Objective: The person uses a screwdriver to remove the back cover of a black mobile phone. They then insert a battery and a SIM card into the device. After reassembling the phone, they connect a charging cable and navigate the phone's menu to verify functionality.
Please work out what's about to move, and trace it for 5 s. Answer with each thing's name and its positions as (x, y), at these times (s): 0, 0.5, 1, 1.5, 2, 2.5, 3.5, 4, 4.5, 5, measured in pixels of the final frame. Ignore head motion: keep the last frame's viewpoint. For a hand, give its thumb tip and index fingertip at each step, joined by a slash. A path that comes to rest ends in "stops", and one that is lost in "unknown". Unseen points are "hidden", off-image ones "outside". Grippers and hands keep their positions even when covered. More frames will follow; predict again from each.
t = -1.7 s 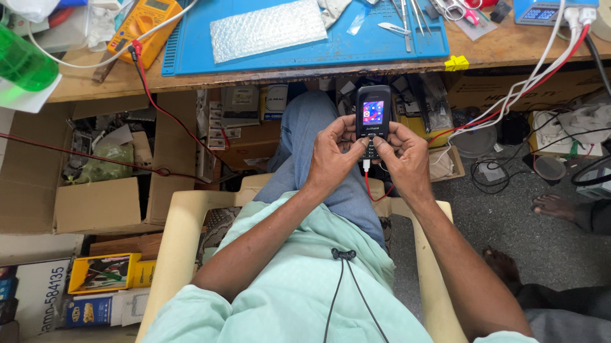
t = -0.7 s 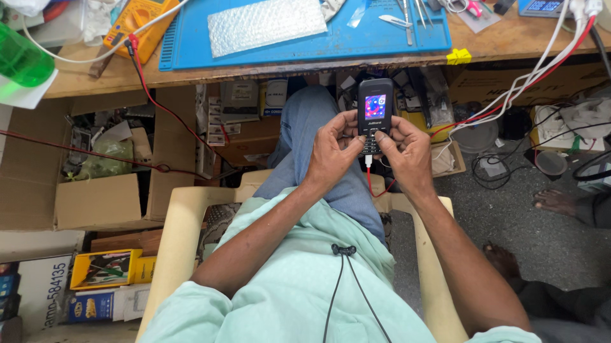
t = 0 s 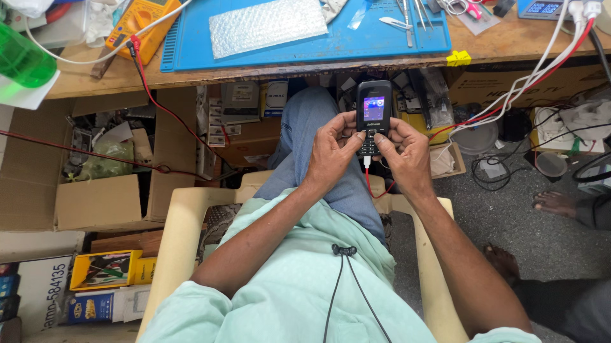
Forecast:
black keypad mobile phone: (373, 118) (373, 119) (372, 119) (373, 119) (372, 120) (374, 119) (383, 112) (381, 113) (378, 113) (361, 109)
red charging cable with white plug: (368, 179) (368, 179) (368, 179) (368, 179) (368, 180) (369, 179) (374, 171) (374, 171) (371, 172) (360, 169)
left hand: (363, 134)/(365, 116) (364, 135)/(365, 116) (365, 136)/(366, 117) (364, 136)/(365, 116) (364, 135)/(365, 117) (365, 135)/(365, 116) (373, 127)/(374, 110) (371, 128)/(372, 111) (374, 129)/(370, 110) (364, 123)/(361, 103)
right hand: (378, 136)/(375, 121) (376, 137)/(375, 120) (374, 138)/(374, 122) (374, 139)/(374, 121) (374, 139)/(374, 122) (374, 139)/(374, 122) (383, 128)/(383, 117) (381, 129)/(382, 118) (378, 131)/(379, 117) (403, 122)/(410, 96)

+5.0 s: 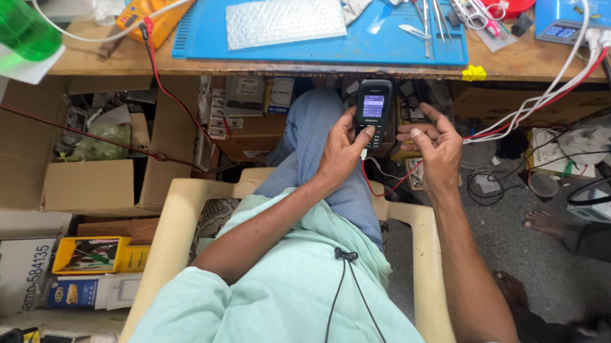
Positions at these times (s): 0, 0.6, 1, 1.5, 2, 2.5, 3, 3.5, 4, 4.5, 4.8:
black keypad mobile phone: (371, 114) (390, 85) (400, 50) (403, 42) (421, 26) stops
red charging cable with white plug: (365, 174) (371, 157) (374, 132) (376, 132) (383, 126) stops
left hand: (373, 128)/(371, 108) (388, 104)/(385, 66) (395, 75)/(390, 31) (399, 67)/(397, 24) (412, 51)/(416, 8) stops

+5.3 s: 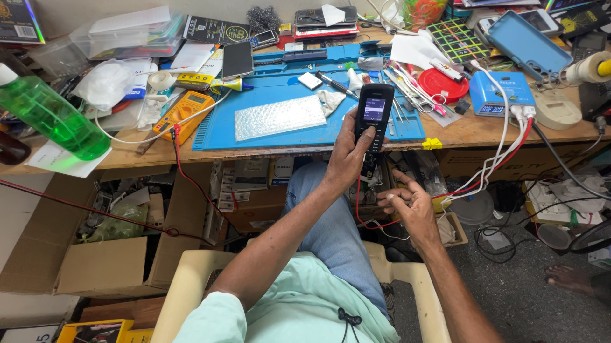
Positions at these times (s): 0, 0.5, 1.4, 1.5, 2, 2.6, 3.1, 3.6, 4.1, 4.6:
black keypad mobile phone: (372, 117) (372, 117) (371, 118) (370, 115) (344, 119) (328, 122) (330, 118) (328, 114) (326, 115) (307, 109)
red charging cable with white plug: (358, 191) (360, 190) (357, 191) (359, 188) (336, 174) (325, 163) (326, 161) (324, 157) (323, 159) (329, 143)
left hand: (372, 128)/(369, 108) (372, 132)/(368, 106) (369, 133)/(365, 105) (369, 131)/(365, 103) (333, 120)/(343, 111) (324, 154)/(308, 88) (327, 153)/(310, 87) (326, 149)/(309, 82) (324, 148)/(307, 83) (297, 104)/(295, 98)
right hand: (391, 196)/(394, 172) (390, 196)/(393, 173) (388, 196)/(392, 173) (388, 196)/(391, 173) (345, 135)/(345, 122) (334, 139)/(330, 133) (334, 134)/(332, 129) (333, 129)/(330, 126) (332, 129)/(329, 123) (324, 140)/(328, 144)

